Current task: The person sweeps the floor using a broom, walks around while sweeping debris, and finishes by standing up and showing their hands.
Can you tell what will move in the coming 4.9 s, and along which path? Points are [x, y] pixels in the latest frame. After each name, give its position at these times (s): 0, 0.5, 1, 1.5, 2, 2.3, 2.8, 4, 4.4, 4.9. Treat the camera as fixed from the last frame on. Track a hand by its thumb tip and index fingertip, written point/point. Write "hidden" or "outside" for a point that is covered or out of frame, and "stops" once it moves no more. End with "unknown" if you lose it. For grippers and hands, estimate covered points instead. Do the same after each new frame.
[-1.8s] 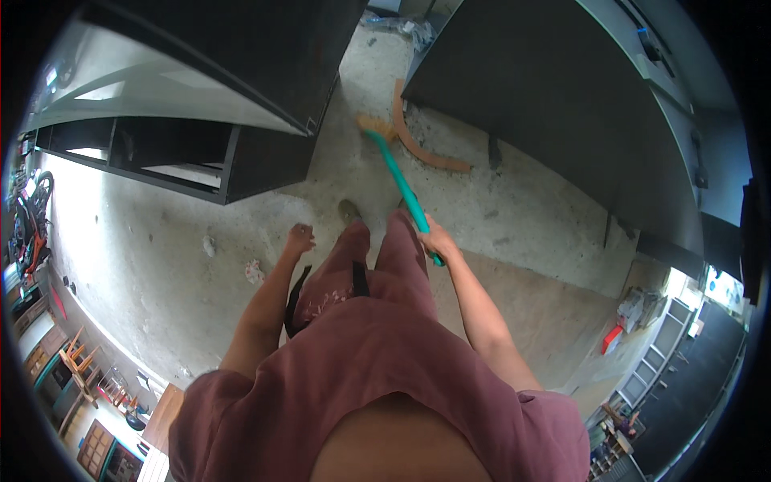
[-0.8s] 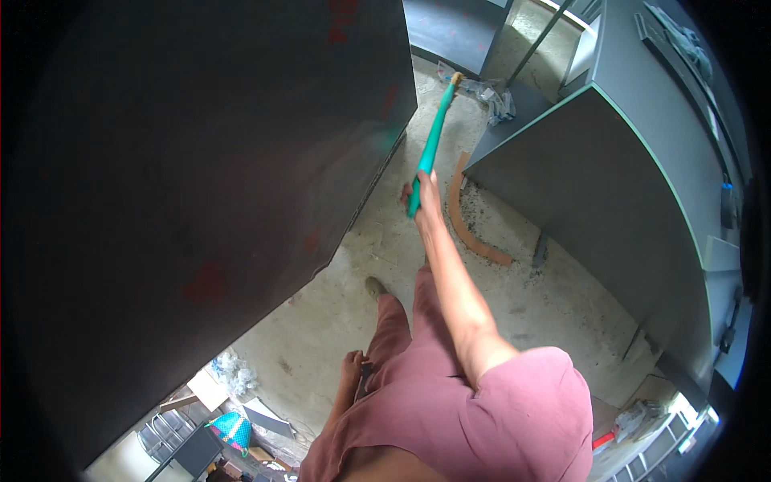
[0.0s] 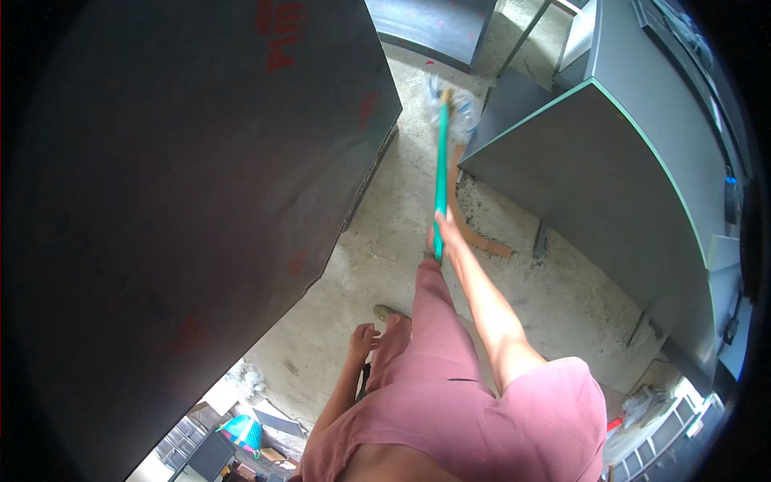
green-handled broom: [442, 166] [415, 300] [353, 346] [327, 377] [302, 396] [307, 367] [275, 368] [248, 391] [251, 403] [222, 351]
long clear and blue plastic wrap: [453, 112] [345, 272] [308, 318] [259, 350] [262, 367] [255, 353] [231, 348] [242, 345] stops
crumpled pinkish plastic wad: [287, 293] [287, 293] [287, 293] [287, 293] [287, 293] [287, 293] [235, 354] [246, 333] stops
left hand: [372, 327]/[372, 325] [372, 322]/[374, 321] [352, 364]/[358, 360] [351, 373]/[360, 374] [321, 386]/[326, 388] [332, 363]/[340, 367] [294, 362]/[301, 364] [259, 387]/[264, 388] [259, 396]/[264, 396] [234, 352]/[241, 354]
right hand: [438, 215]/[440, 209] [459, 354]/[462, 332] [380, 374]/[381, 360] [344, 413]/[348, 399] [315, 417]/[317, 405] [321, 405]/[324, 389] [289, 391]/[292, 378] [251, 410]/[255, 404] [251, 413]/[256, 408] [229, 378]/[231, 368]

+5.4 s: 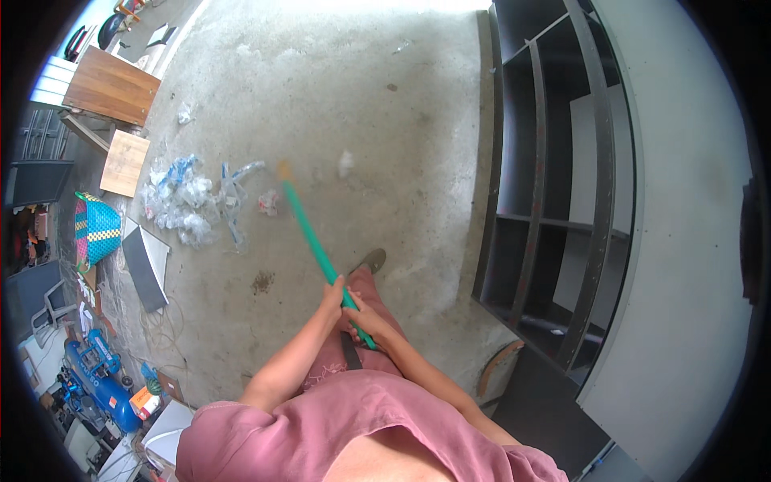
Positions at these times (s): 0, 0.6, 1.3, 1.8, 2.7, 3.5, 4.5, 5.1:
green-handled broom: [318, 249] [343, 173] [452, 66] [371, 37] [485, 14] outside outside outside
crumpled white plastic wad: [346, 163] [272, 135] stops
left hand: [343, 276]/[348, 284] [366, 196]/[366, 208] [312, 114]/[318, 120] [333, 80]/[337, 86] [396, 25]/[395, 32] [366, 27]/[366, 35] [333, 10]/[333, 17] outside
right hand: [349, 311]/[351, 292] [365, 216]/[366, 201] [450, 84]/[451, 90] [404, 61]/[401, 64] [512, 31]/[513, 41] outside/[422, 5] outside outside

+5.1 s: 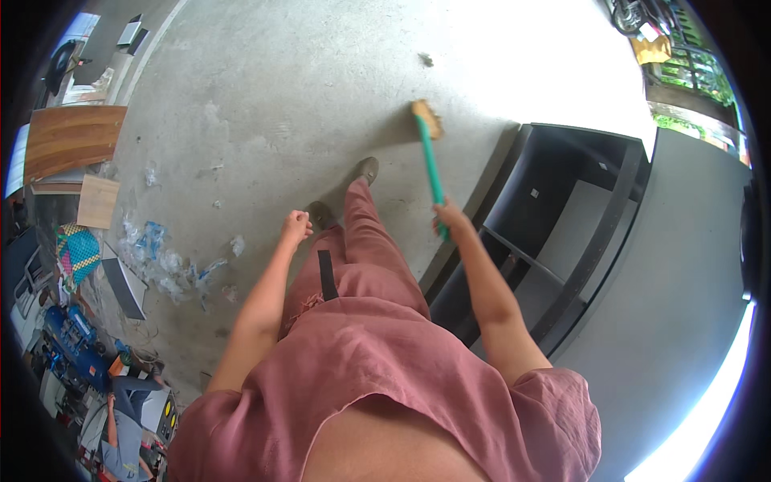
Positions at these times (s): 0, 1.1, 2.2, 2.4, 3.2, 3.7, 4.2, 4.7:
green-handled broom: [431, 163] [410, 94] [475, 4] [524, 1] [594, 60] [627, 68] [625, 65] [604, 27]
small crumpled clear plastic ball: [426, 59] [389, 51] [287, 74] stops
twisted clear plastic strip: hidden hidden [597, 91] [597, 91] [597, 91] [597, 91] [554, 37] outside
left hand: [306, 214]/[306, 217] [312, 177]/[312, 181] [436, 22]/[432, 28] [462, 10]/[457, 15] [580, 41]/[572, 44] [616, 68]/[609, 70] [607, 46]/[600, 51] [610, 46]/[609, 48]
right hand: [434, 210]/[439, 202] [434, 139]/[433, 128] [510, 40]/[496, 43] [553, 39]/[536, 39] [599, 73]/[592, 75] [627, 75]/[623, 79] [626, 72]/[623, 75] [629, 47]/[623, 47]

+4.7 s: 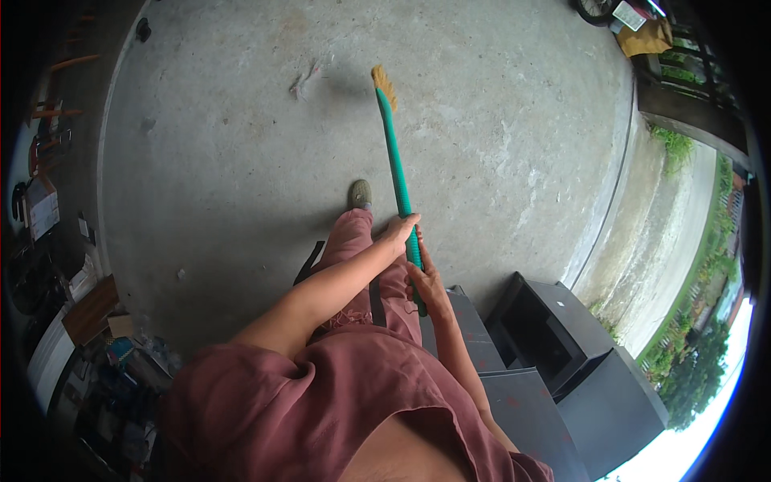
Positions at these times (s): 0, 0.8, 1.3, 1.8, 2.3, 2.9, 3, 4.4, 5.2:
green-handled broom: [399, 181] [283, 157] [231, 98] [164, 94] [133, 133] [121, 212] [118, 222] [79, 195] [85, 254]
twisted clear plastic strip: [305, 80] [213, 170] stops
thin clear plastic scrap: [147, 125] [147, 125] [147, 125] [147, 125] [147, 125] [147, 125] [147, 125] hidden [112, 233]
tiny clear plastic scrap: hidden [227, 73] [227, 73] [227, 73] [57, 190] [61, 204] stops
left hand: [420, 213]/[418, 218] [331, 173]/[339, 179] [259, 106]/[275, 112] [184, 88]/[198, 92] [141, 117]/[160, 129] [137, 193]/[151, 198] [133, 197]/[147, 202] [82, 178]/[90, 177] [86, 246]/[91, 243]
right hand: [411, 263]/[422, 239] [327, 225]/[324, 193] [240, 125]/[243, 120] [171, 111]/[180, 103] [121, 143]/[135, 136] [100, 205]/[110, 207] [99, 210]/[109, 211] [72, 195]/[76, 192] [83, 257]/[84, 256]

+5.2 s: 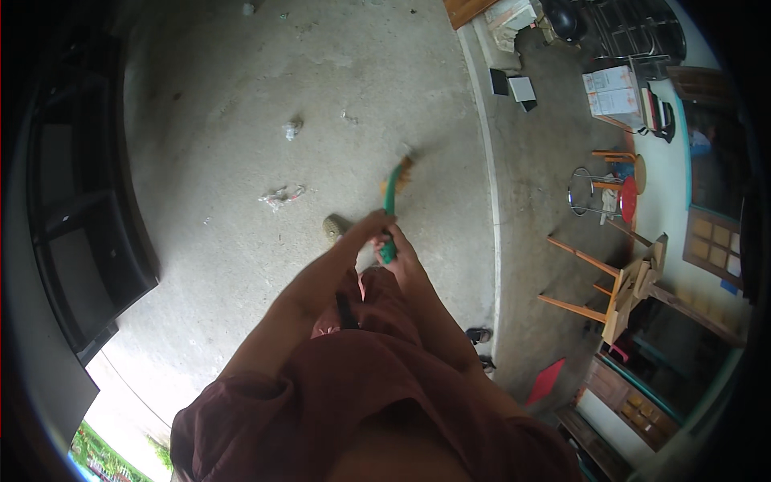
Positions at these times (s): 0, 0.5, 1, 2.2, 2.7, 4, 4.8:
green-handled broom: [390, 205] [280, 233] [316, 169] [351, 42] outside outside [365, 4]
twisted clear plastic strip: [282, 196] [282, 196] [267, 169] [316, 47] [332, 19] outside outside
thin clear plastic scrap: [405, 151] [370, 95] [370, 95] [370, 95] [370, 95] [370, 95] hidden
left hand: [388, 222]/[386, 217] [323, 251]/[312, 248] [352, 169]/[343, 172] [406, 50]/[402, 65] [345, 44]/[348, 57] [373, 29]/[371, 36] [365, 16]/[375, 30]
right hand: [379, 220]/[376, 226] [336, 276]/[331, 268] [353, 175]/[352, 175] [420, 41]/[410, 41] [399, 2]/[398, 6] outside outside

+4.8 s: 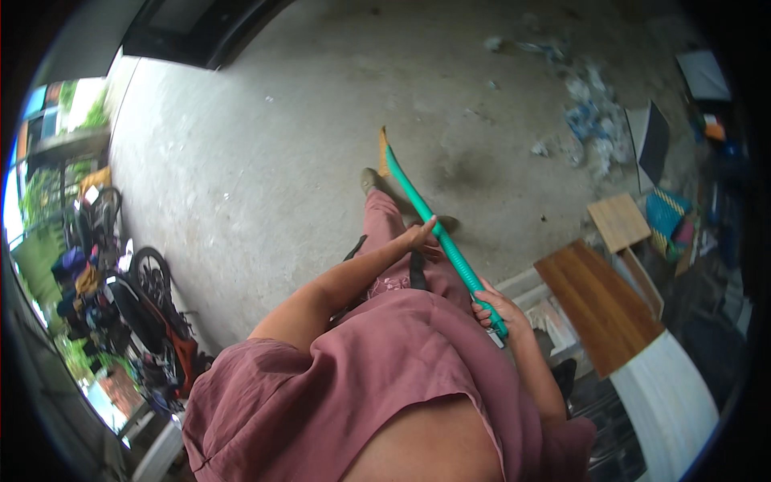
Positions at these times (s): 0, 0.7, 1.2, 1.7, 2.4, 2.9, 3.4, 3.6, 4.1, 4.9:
green-handled broom: [431, 223] [240, 126] [329, 108] [433, 136] [560, 193] [594, 195] [447, 178] [437, 153] [547, 127] [538, 49]
left hand: [431, 220]/[427, 229] [266, 201]/[267, 205] [296, 188]/[295, 191] [338, 186]/[334, 183] [434, 179]/[429, 170] [427, 184]/[418, 181] [420, 182]/[411, 179] [411, 177]/[403, 170] [386, 161]/[381, 157] [384, 44]/[379, 47]
right hand: [478, 293]/[475, 276] [247, 140]/[253, 142] [357, 133]/[360, 143] [443, 192]/[445, 185] [571, 253]/[570, 240] [596, 242]/[595, 232] [478, 216]/[468, 210] [458, 184]/[454, 182] [547, 167]/[546, 162] [537, 73]/[538, 79]

